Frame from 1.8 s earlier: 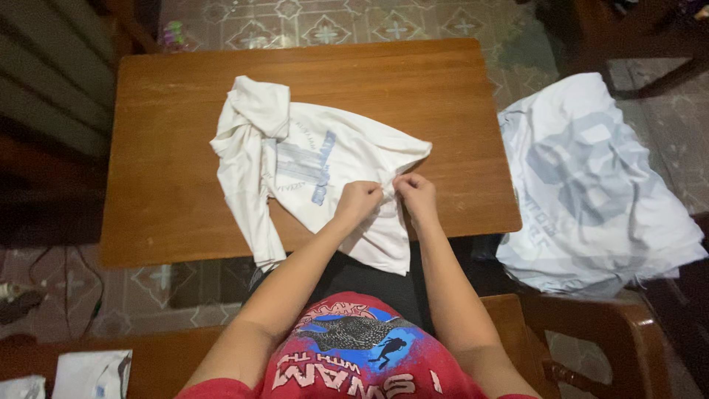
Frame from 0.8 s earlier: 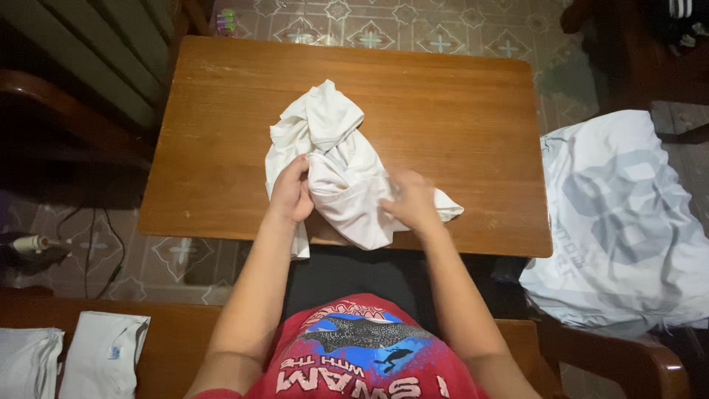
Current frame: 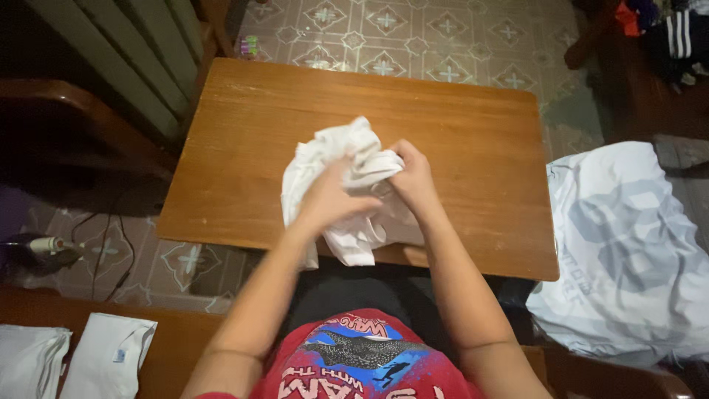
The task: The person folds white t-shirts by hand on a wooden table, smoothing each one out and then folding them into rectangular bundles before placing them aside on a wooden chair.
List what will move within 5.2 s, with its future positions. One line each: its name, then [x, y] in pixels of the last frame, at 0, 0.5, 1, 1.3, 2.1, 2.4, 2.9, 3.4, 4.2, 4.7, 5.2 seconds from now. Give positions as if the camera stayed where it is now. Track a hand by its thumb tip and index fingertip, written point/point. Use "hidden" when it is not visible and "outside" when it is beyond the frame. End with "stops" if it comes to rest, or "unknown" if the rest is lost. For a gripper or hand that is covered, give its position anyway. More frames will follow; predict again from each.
white Kuala Lumpur t-shirt: [349, 188] [374, 191] [375, 203] [380, 205] [379, 202] [379, 206] [382, 211] [379, 208] [382, 209] [374, 212] [374, 210]
left hand: [366, 195]/[344, 150] [375, 190]/[362, 174] [354, 153]/[352, 152] [378, 191]/[376, 172] [352, 152]/[380, 157] [350, 167]/[383, 162] [381, 206]/[382, 191] [346, 162]/[377, 157] [378, 189]/[386, 170] [355, 155]/[380, 156] [362, 184]/[383, 160]
right hand: [382, 162]/[386, 160] [425, 151]/[417, 146] [417, 170]/[404, 156] [429, 165]/[416, 153] [420, 176]/[419, 169] [430, 163]/[438, 150] [449, 157]/[447, 150] [416, 190]/[425, 171] [424, 168]/[426, 163] [410, 194]/[411, 193] [398, 191]/[394, 183]

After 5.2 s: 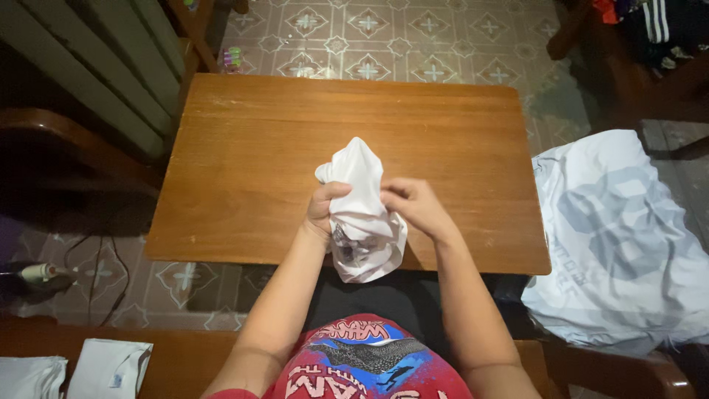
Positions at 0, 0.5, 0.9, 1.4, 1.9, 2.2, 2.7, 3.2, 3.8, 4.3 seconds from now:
white Kuala Lumpur t-shirt: [361, 213] [371, 204] [370, 197] [352, 209] [374, 201] [362, 198] [346, 181] [338, 189] [354, 195] [354, 197]
left hand: [347, 189]/[368, 163] [340, 199]/[355, 176] [344, 195]/[355, 196] [351, 208]/[357, 179] [351, 179]/[356, 164] [327, 139]/[359, 140] [332, 152]/[356, 144] [283, 150]/[311, 139] [332, 171]/[352, 165] [336, 168]/[362, 168]
right hand: [385, 193]/[380, 185] [462, 142]/[453, 138] [399, 181]/[412, 156] [370, 206]/[374, 172] [421, 137]/[429, 118] [382, 188]/[388, 178] [364, 201]/[358, 193] [391, 202]/[391, 192] [394, 154]/[391, 156] [379, 176]/[382, 173]

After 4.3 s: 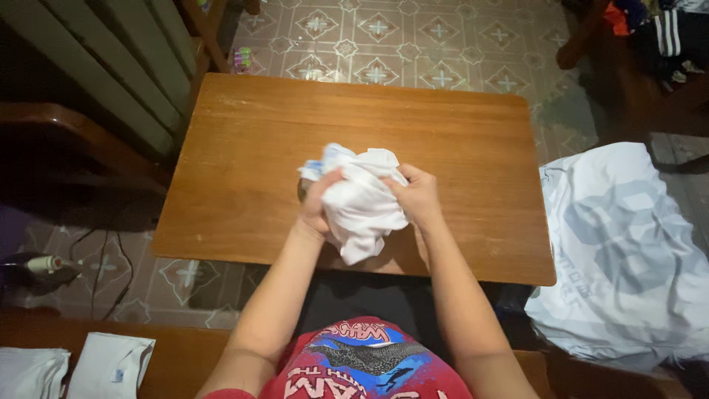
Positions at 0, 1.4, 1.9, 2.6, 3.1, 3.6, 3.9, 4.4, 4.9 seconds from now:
white Kuala Lumpur t-shirt: [358, 199] [365, 202] [394, 180] [414, 165] [396, 190] [405, 78] [366, 87] [374, 180] [376, 161]
left hand: [341, 171]/[366, 170] [352, 181]/[367, 168] [334, 192]/[329, 173] [294, 162]/[296, 151] [305, 165]/[296, 162] [252, 43]/outside [278, 155]/[278, 157] [295, 232]/[300, 224] [277, 176]/[289, 165]
right hand: [383, 178]/[385, 175] [422, 174]/[418, 169] [388, 217]/[392, 200] [527, 143]/[519, 117] [486, 157]/[485, 147] [594, 32]/[571, 15] [479, 172]/[478, 174] [456, 214]/[450, 203] [468, 164]/[471, 174]

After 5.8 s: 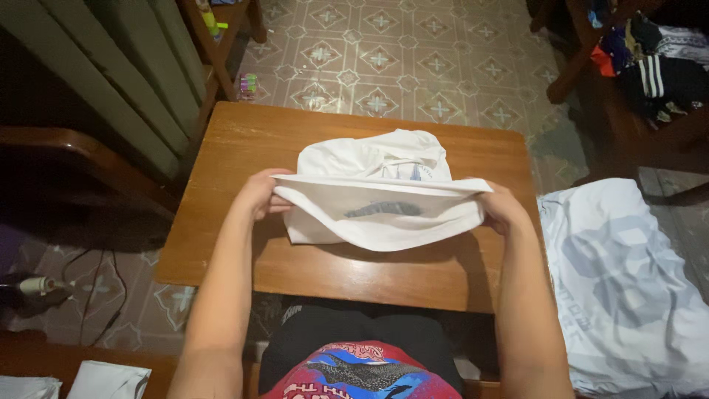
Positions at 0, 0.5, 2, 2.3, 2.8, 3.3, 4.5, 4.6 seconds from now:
white Kuala Lumpur t-shirt: [379, 191] [394, 111] [391, 228] [387, 229] [386, 243] [381, 167] [373, 198] [372, 204]
left hand: [277, 183]/[291, 174] [274, 154]/[272, 155] [294, 152]/[295, 157] [292, 143]/[295, 156] [318, 178]/[312, 182] [232, 92]/[242, 92] [233, 116]/[234, 109] [219, 101]/[219, 91]
right hand: [471, 192]/[462, 186] [460, 184]/[464, 171] [495, 186]/[497, 185] [511, 167]/[513, 167] [487, 193]/[492, 200] [533, 111]/[537, 110] [509, 130]/[509, 120] [529, 118]/[532, 104]

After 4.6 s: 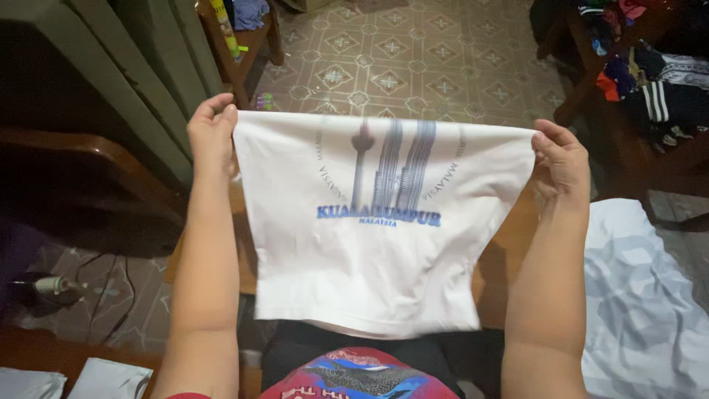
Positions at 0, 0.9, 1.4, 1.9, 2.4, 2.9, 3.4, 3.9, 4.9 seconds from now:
white Kuala Lumpur t-shirt: [374, 216] [368, 205] [364, 206] [351, 221] [359, 213] [322, 194] [323, 191] [360, 173] [375, 258]
left hand: [232, 113]/[233, 105] [272, 223]/[269, 215] [244, 238]/[248, 223] [410, 188]/[414, 188] [438, 171]/[435, 169] [224, 107]/[226, 106] [145, 114]/[149, 116] [147, 108]/[156, 108] [261, 166]/[250, 166]
right hand: [528, 139]/[531, 126] [464, 250]/[467, 246] [465, 254]/[471, 252] [445, 272]/[453, 268] [446, 258]/[455, 254] [417, 193]/[419, 188] [496, 189]/[496, 183] [606, 162]/[613, 151] [504, 208]/[508, 216]

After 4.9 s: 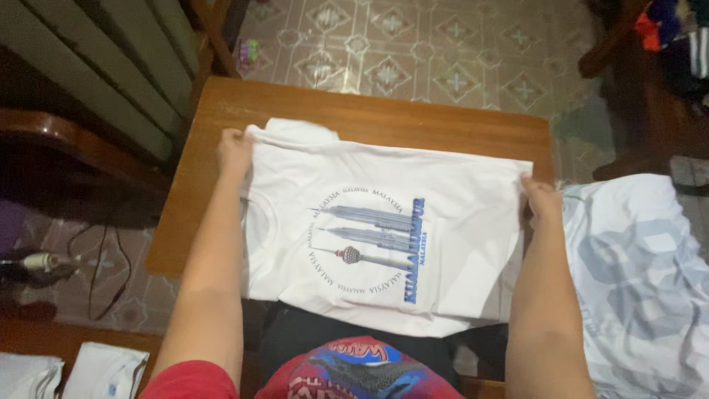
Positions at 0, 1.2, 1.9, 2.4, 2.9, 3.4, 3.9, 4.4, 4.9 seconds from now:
white Kuala Lumpur t-shirt: [379, 233] [373, 92] [367, 157] [379, 152] [357, 94] [375, 238] [387, 60] [373, 152] [371, 164]
left hand: [251, 134]/[239, 133] [117, 14]/[118, 11] [221, 197]/[218, 185] [138, 113]/[108, 80] [93, 45]/[83, 21] [191, 145]/[191, 123] [129, 10]/[122, 0] [223, 191]/[224, 176] [219, 206]/[220, 192]
right hand: [524, 177]/[526, 185] [652, 93]/[664, 89] [514, 222]/[526, 214] [606, 162]/[636, 149] [661, 108]/[680, 93] [574, 168]/[589, 156] [639, 98]/[666, 83] [521, 218]/[533, 205] [522, 233]/[531, 221]

